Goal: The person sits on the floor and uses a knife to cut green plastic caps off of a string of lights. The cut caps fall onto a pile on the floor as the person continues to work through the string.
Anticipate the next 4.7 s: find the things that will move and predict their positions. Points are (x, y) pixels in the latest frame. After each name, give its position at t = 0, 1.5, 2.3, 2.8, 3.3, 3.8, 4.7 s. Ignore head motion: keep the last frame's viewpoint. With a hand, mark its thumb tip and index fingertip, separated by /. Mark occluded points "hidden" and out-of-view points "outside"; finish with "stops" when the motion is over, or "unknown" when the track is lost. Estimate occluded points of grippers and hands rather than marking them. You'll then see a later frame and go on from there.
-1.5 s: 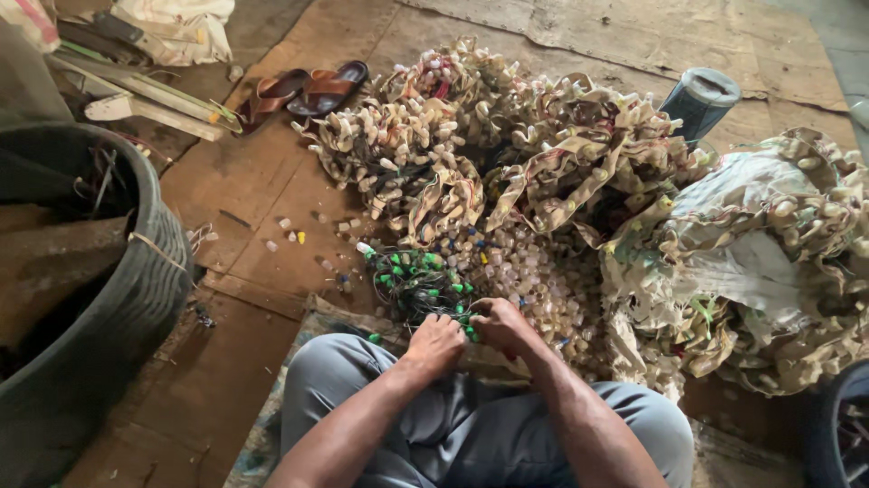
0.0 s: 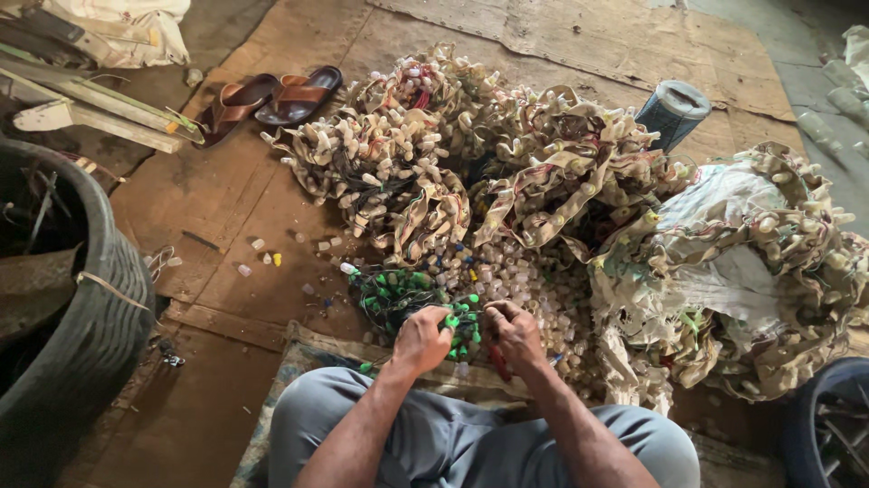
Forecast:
red-handled cutters: (496, 355) (562, 276) (457, 332) (456, 333) (456, 326) (487, 311) (495, 335)
left hand: (452, 326)/(450, 310) (423, 279)/(427, 276) (417, 278)/(421, 275) (417, 285)/(418, 278) (418, 283)/(418, 278) (428, 287)/(426, 275) (443, 332)/(435, 321)
right hand: (489, 307)/(482, 308) (544, 287)/(544, 302) (458, 357)/(461, 354) (458, 358)/(463, 354) (452, 348)/(468, 346) (484, 325)/(485, 332) (498, 325)/(508, 322)

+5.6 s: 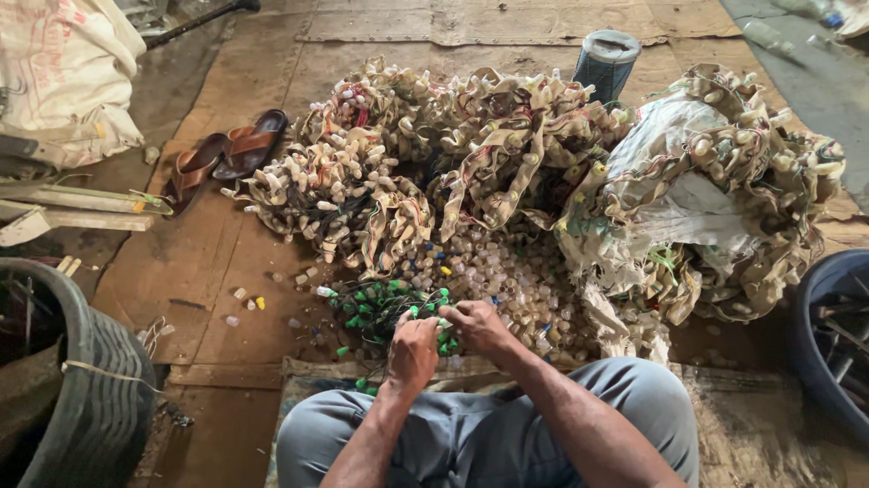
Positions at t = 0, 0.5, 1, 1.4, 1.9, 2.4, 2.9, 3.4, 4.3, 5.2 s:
string of lights with green caps: (388, 314) (388, 315) (388, 313) (388, 315) (387, 316) (390, 318) (395, 320) (397, 321) (404, 320) (407, 322)
red-handled cutters: hidden hidden hidden hidden hidden (465, 324) (426, 327) (425, 333) (461, 298) (465, 317)
left hand: (438, 328)/(435, 321) (437, 324)/(435, 320) (436, 324)/(434, 318) (436, 325)/(436, 318) (442, 325)/(438, 315) (426, 315)/(424, 311) (392, 299)/(390, 295) (394, 301)/(394, 296) (391, 294)/(392, 291) (391, 282)/(389, 274)
right hand: (442, 310)/(449, 328) (449, 319)/(443, 317) (460, 315)/(451, 310) (451, 316)/(447, 309) (452, 315)/(447, 310) (473, 341)/(485, 345) (455, 346)/(454, 348) (450, 354)/(460, 351) (475, 302)/(477, 310) (477, 331)/(485, 333)

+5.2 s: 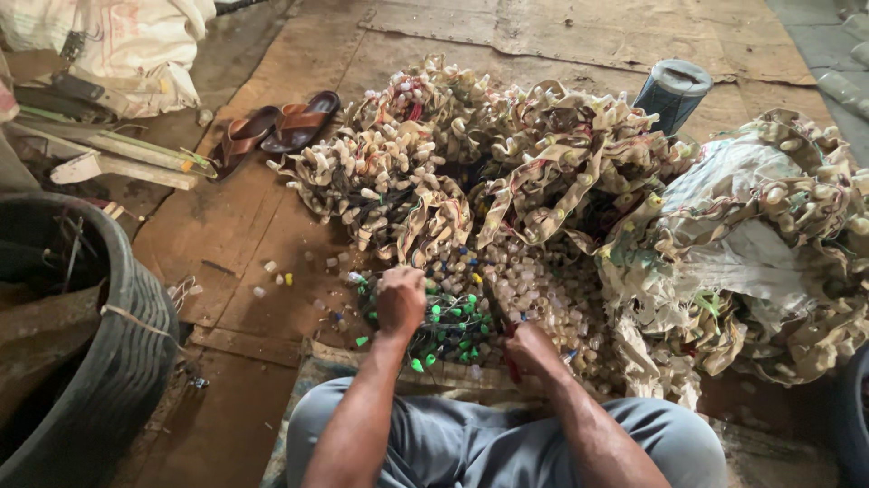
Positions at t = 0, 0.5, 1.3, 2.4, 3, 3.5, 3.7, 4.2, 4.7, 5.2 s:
red-handled cutters: (505, 328) (528, 348) (528, 348) (528, 348) (503, 331) (475, 339) (473, 337) (479, 326) (475, 332) (471, 331)
left hand: (424, 281)/(423, 273) (440, 294)/(442, 273) (455, 322)/(462, 316) (453, 305)/(451, 303) (442, 295)/(443, 294) (429, 287)/(432, 288) (430, 287)/(431, 284) (434, 288)/(433, 284) (429, 285)/(430, 283) (435, 293)/(434, 289)
right hand: (501, 342)/(509, 346) (483, 305)/(486, 296) (473, 311)/(470, 312) (513, 287)/(503, 299) (498, 338)/(508, 345) (472, 351)/(483, 356) (481, 369)/(486, 355) (488, 345)/(481, 343) (484, 351)/(487, 346) (482, 355)/(485, 349)

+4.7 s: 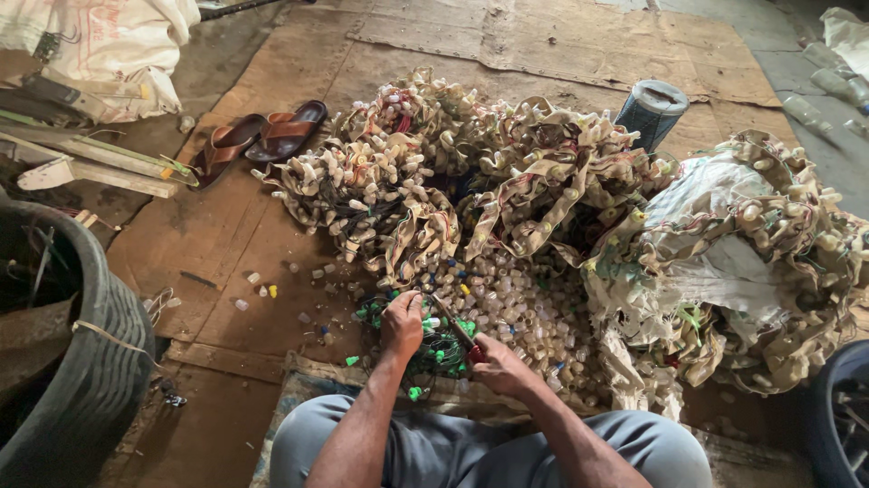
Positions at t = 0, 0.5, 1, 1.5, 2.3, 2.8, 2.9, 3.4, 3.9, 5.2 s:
red-handled cutters: (467, 344) (463, 344) (464, 346) (498, 327) (483, 361) (491, 376) stops
left hand: (419, 295)/(420, 293) (424, 303)/(424, 299) (426, 312)/(428, 307) (445, 319)/(444, 308) (358, 284)/(340, 278) (457, 335)/(475, 310) (459, 331)/(471, 319) (462, 329)/(464, 330) (459, 326)/(460, 323) (437, 304)/(436, 301)
right hand: (473, 362)/(476, 357) (471, 366)/(474, 360) (468, 366)/(472, 355) (483, 326)/(489, 346) (478, 354)/(486, 354) (479, 318)/(475, 328) (481, 314)/(481, 333) (477, 319)/(473, 318) (497, 323)/(487, 309) (496, 375)/(508, 378)

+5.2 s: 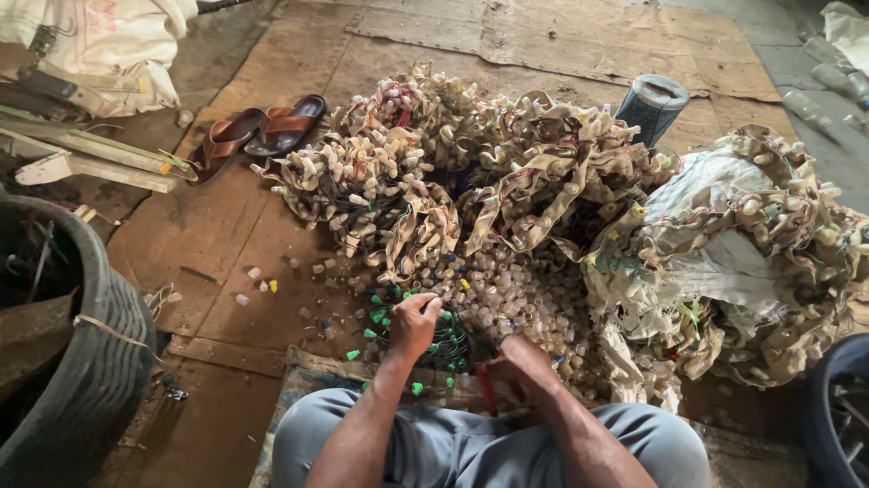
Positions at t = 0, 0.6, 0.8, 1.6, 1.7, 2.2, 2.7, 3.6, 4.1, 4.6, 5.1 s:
red-handled cutters: (489, 369) (487, 339) (480, 341) (465, 341) (465, 341) (472, 343) (473, 345) (466, 346) (490, 324) (488, 329) (488, 347)
left hand: (437, 299)/(435, 295) (435, 294)/(432, 290) (429, 291)/(426, 288) (429, 295)/(426, 294) (429, 298)/(426, 300) (420, 307)/(422, 308) (421, 311)/(427, 301) (418, 309)/(425, 304) (414, 302)/(420, 296) (400, 284)/(409, 305) (402, 341)/(414, 327)
right hand: (495, 369)/(507, 372) (488, 356)/(483, 344) (484, 370)/(476, 347) (476, 370)/(472, 356) (476, 371)/(472, 356) (481, 362)/(477, 353) (490, 370)/(477, 355) (464, 368)/(470, 355) (477, 326)/(477, 342) (483, 336)/(485, 347) (481, 354)/(491, 341)

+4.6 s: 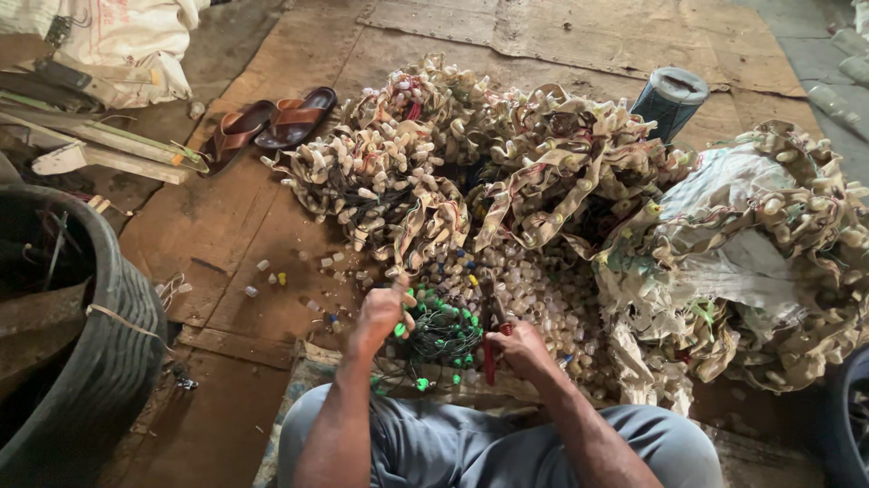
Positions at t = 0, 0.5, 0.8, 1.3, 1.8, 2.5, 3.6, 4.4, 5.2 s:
red-handled cutters: (496, 327) (495, 344) (491, 349) (492, 358) (503, 365) stops
left hand: (406, 280)/(415, 301) (408, 337)/(421, 323) (407, 337)/(420, 328) (404, 335)/(416, 328) (410, 314)/(408, 312) (419, 308)/(420, 306) (442, 333)/(448, 328) (447, 326)/(449, 305) (449, 323)/(446, 316)
right hand: (490, 333)/(492, 344) (487, 351)/(497, 338) (484, 351)/(492, 348) (485, 347)/(491, 329) (457, 404)/(451, 341) (454, 334)/(457, 320) (472, 321)/(468, 325) (464, 315)/(462, 313) (465, 312)/(459, 308)

